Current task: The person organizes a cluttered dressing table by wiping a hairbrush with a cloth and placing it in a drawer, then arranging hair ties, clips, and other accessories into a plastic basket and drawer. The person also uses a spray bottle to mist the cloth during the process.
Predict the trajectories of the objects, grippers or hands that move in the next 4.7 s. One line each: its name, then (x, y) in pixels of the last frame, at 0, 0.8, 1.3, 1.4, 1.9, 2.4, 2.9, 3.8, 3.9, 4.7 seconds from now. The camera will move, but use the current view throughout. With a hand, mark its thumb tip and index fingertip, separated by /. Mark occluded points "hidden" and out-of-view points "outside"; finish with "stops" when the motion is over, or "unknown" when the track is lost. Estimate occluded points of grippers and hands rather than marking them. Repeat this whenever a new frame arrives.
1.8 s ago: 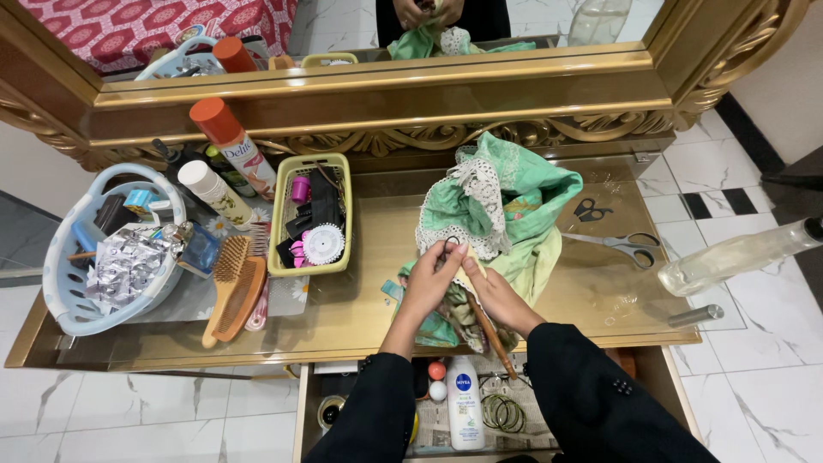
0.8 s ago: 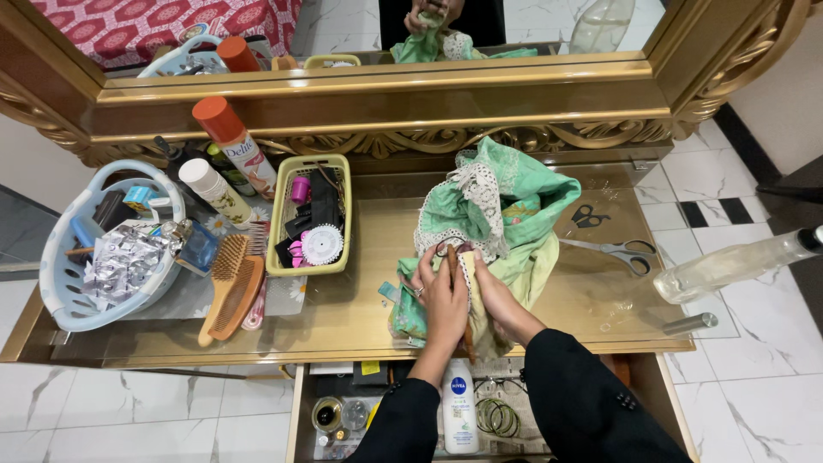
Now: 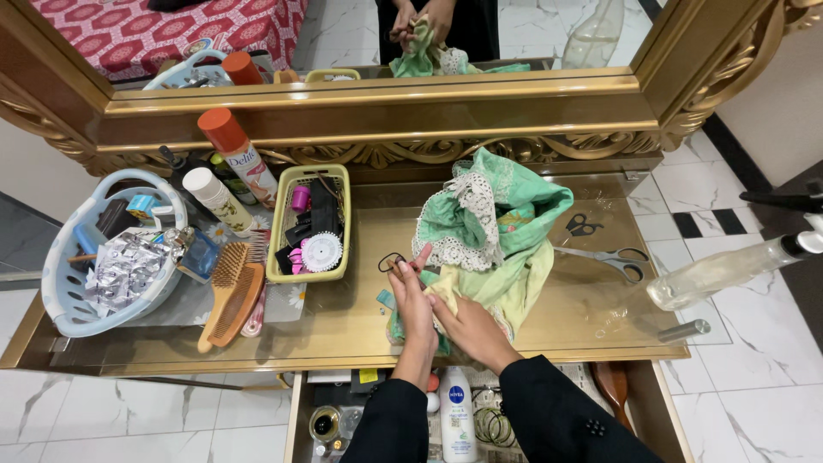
wooden hair sticks: (409, 277) (399, 320) (408, 342) (414, 348) (475, 387) (535, 425) (536, 424) (571, 402) (573, 400) (582, 397)
left hand: (400, 264)/(410, 253) (367, 285)/(377, 287) (377, 307)/(394, 309) (385, 309)/(400, 311) (462, 365)/(474, 366) (567, 442)/(555, 424) (559, 426)/(550, 414) (589, 405)/(576, 394) (590, 404)/(579, 394) (588, 412)/(579, 396)
right hand: (432, 301)/(432, 303) (450, 341)/(439, 319) (424, 341)/(422, 302) (424, 351)/(421, 319) (509, 416)/(496, 404) (574, 462)/(561, 457) (559, 444)/(556, 437) (589, 420)/(593, 410) (591, 418)/(595, 409) (601, 415)/(604, 406)

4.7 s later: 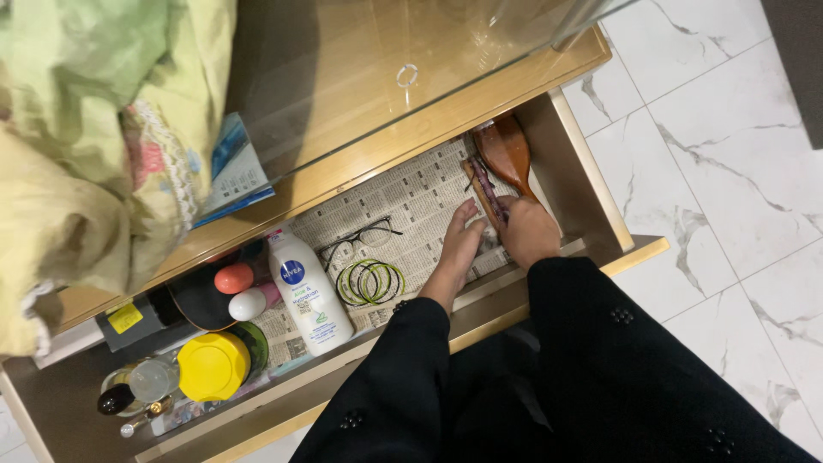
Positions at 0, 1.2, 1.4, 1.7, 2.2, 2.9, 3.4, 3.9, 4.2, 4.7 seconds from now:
green and yellow cloth with lace trim: (96, 135) outside (13, 13) outside outside (20, 45) (72, 23) outside outside outside
left hand: (481, 220)/(471, 201) (61, 394)/outside (81, 393)/outside (98, 429)/(56, 402) outside outside outside outside outside outside
right hand: (497, 219)/(500, 204) (152, 340)/(55, 240) (157, 329)/(123, 250) (67, 316)/(105, 216) outside outside outside/(3, 164) (39, 146)/(36, 111) (57, 143)/(44, 94) outside

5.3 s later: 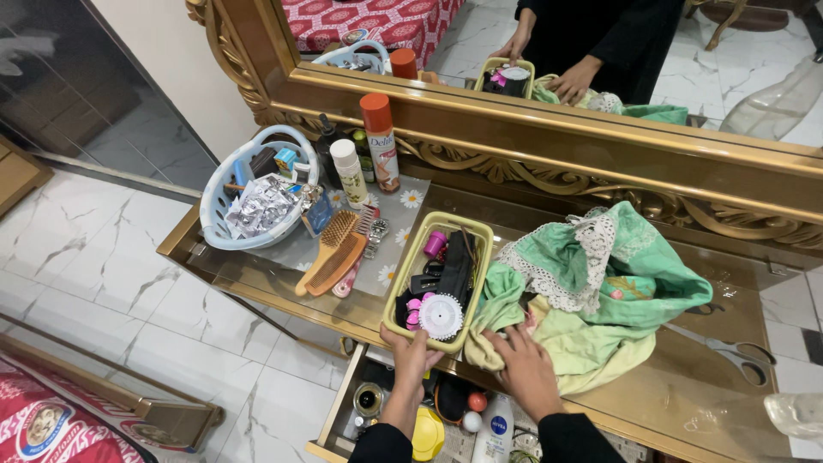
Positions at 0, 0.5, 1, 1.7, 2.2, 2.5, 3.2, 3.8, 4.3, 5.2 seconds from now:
green and yellow cloth with lace trim: (589, 296) (619, 278) stops
yellow-green plastic basket: (440, 280) (450, 280) (477, 290) stops
white round pin wheel: (441, 316) (441, 316) (441, 316) (493, 322) (537, 301) (538, 299) (426, 284) (421, 293) (421, 296) (422, 302)
black folded face mask: (458, 268) (458, 268) (458, 268) (458, 268) (495, 270) (495, 266) (423, 248) (425, 259) stops
black rectangular claw clip: (426, 283) (426, 283) (426, 283) (426, 283) (426, 283) (426, 283) (426, 283) (426, 283) (457, 234) (485, 244)
left hand: (424, 332)/(387, 317) (448, 334)/(406, 324) (465, 333)/(423, 318) (474, 332)/(463, 319) (499, 302)/(470, 280) (489, 297)/(471, 272) (418, 290)/(408, 275) (421, 300)/(408, 286) (455, 296)/(448, 282) (478, 292)/(461, 281)
right hand: (501, 370)/(487, 327) (551, 323)/(537, 284) (556, 338)/(552, 293) (502, 331)/(515, 322) (554, 307)/(547, 310) (555, 309)/(548, 310) (449, 301)/(446, 293) (495, 289)/(493, 277) (485, 297)/(481, 280) (492, 296)/(482, 289)

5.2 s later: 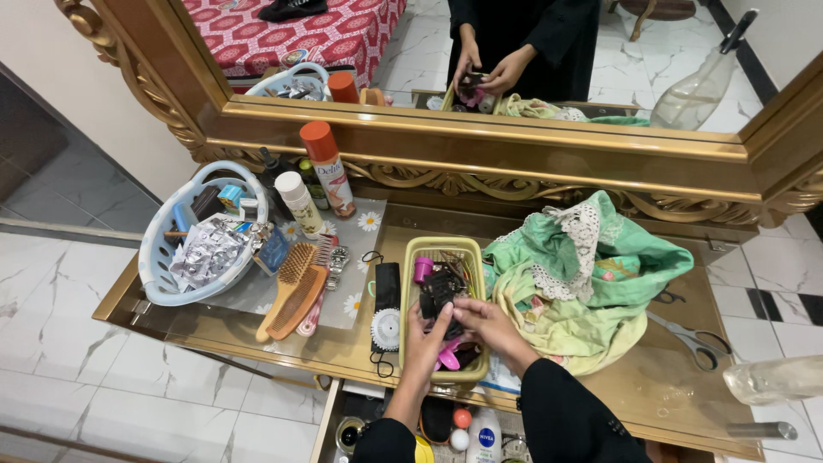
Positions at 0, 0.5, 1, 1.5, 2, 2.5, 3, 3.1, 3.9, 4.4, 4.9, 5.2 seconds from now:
green and yellow cloth with lace trim: (579, 283) (579, 283) (584, 287) (588, 287) (587, 283) (588, 286) (598, 285) (599, 286) (585, 290) stops
black rectangular claw clip: (438, 296) (466, 315) (497, 309) (535, 334) (534, 329) (507, 290) (516, 278) (515, 279) (592, 362) (628, 378) (626, 376) (618, 377)
left hand: (445, 312)/(428, 301) (458, 307)/(468, 314) (488, 301)/(497, 306) (529, 307)/(523, 296) (528, 306)/(527, 301) (494, 288)/(495, 280) (529, 290)/(509, 278) (527, 290)/(510, 278) (599, 370)/(578, 347) (631, 375)/(620, 363) (628, 375)/(619, 365) (625, 381)/(614, 366)
right hand: (460, 312)/(450, 305) (558, 298)/(571, 273) (570, 302)/(586, 291) (545, 311)/(539, 283) (548, 315)/(540, 289) (569, 300)/(556, 287) (548, 313)/(545, 288) (548, 315)/(545, 291) (635, 402)/(637, 383) (674, 430)/(685, 408) (693, 459)/(673, 415) (679, 442)/(675, 430)

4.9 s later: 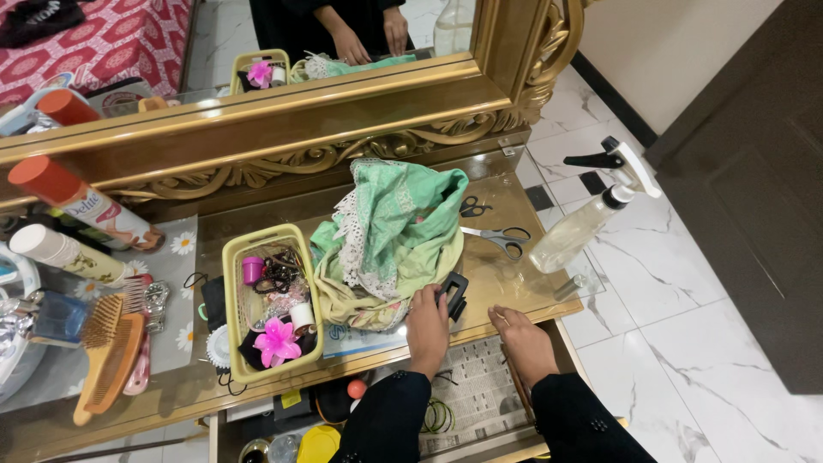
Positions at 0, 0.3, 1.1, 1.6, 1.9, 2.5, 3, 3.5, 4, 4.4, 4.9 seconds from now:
green and yellow cloth with lace trim: (390, 240) (390, 240) (390, 240) (390, 240) (390, 240) (390, 240) (390, 240) (383, 233) (378, 233) (367, 235) (370, 235)
pink flower hair clip: (276, 342) (276, 342) (276, 342) (276, 342) (276, 342) (275, 342) (270, 344) (270, 346) (249, 308) (264, 306) (269, 302)
left hand: (443, 295)/(438, 289) (444, 301)/(435, 292) (394, 329)/(390, 311) (283, 331)/(280, 315) (273, 334)/(274, 298) (267, 339)/(257, 316) (274, 356)/(252, 316) (281, 365)/(254, 322) (267, 319)/(226, 288) (286, 321)/(253, 279) (290, 310)/(257, 275)
right hand: (514, 338)/(492, 310) (497, 331)/(493, 322) (404, 319)/(402, 309) (302, 323)/(292, 310) (287, 305)/(279, 291) (311, 302)/(308, 288) (321, 331)/(308, 281) (341, 268)/(346, 254) (315, 281)/(308, 269) (287, 307)/(284, 253) (292, 288)/(291, 263)

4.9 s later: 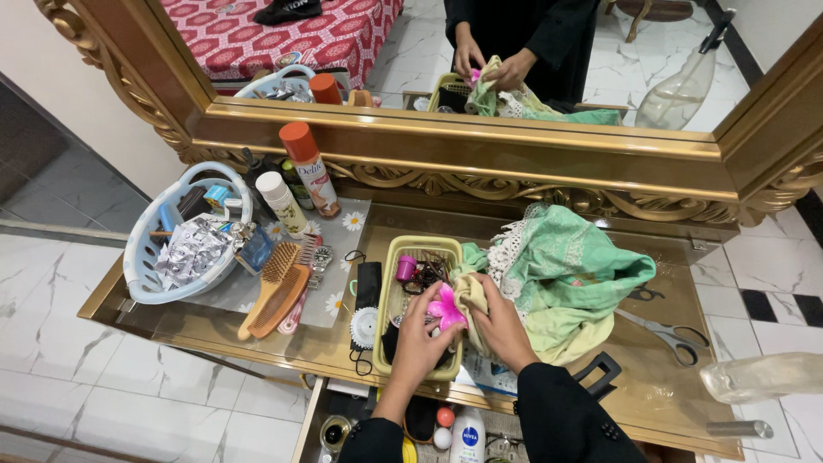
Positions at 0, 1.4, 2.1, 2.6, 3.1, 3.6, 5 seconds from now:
white round pin wheel: (364, 327) (364, 327) (364, 327) (364, 327) (364, 327) (369, 323) (416, 305)
black folded face mask: (368, 287) (368, 287) (368, 287) (368, 287) (368, 287) (369, 287) (413, 271)
pink flower hair clip: (446, 309) (448, 306) (405, 318) (420, 333) (413, 333) (404, 333) (422, 346)
left hand: (463, 324)/(443, 279) (436, 302)/(452, 303) (415, 328)/(394, 310) (419, 360)/(412, 329) (381, 310)/(374, 300) (373, 322)/(350, 315) (406, 310)/(398, 287)
right hand: (465, 302)/(470, 278) (479, 299)/(480, 279) (488, 310)/(483, 282) (473, 299)/(481, 259) (466, 299)/(479, 273) (390, 323)/(387, 310) (415, 315)/(429, 288)

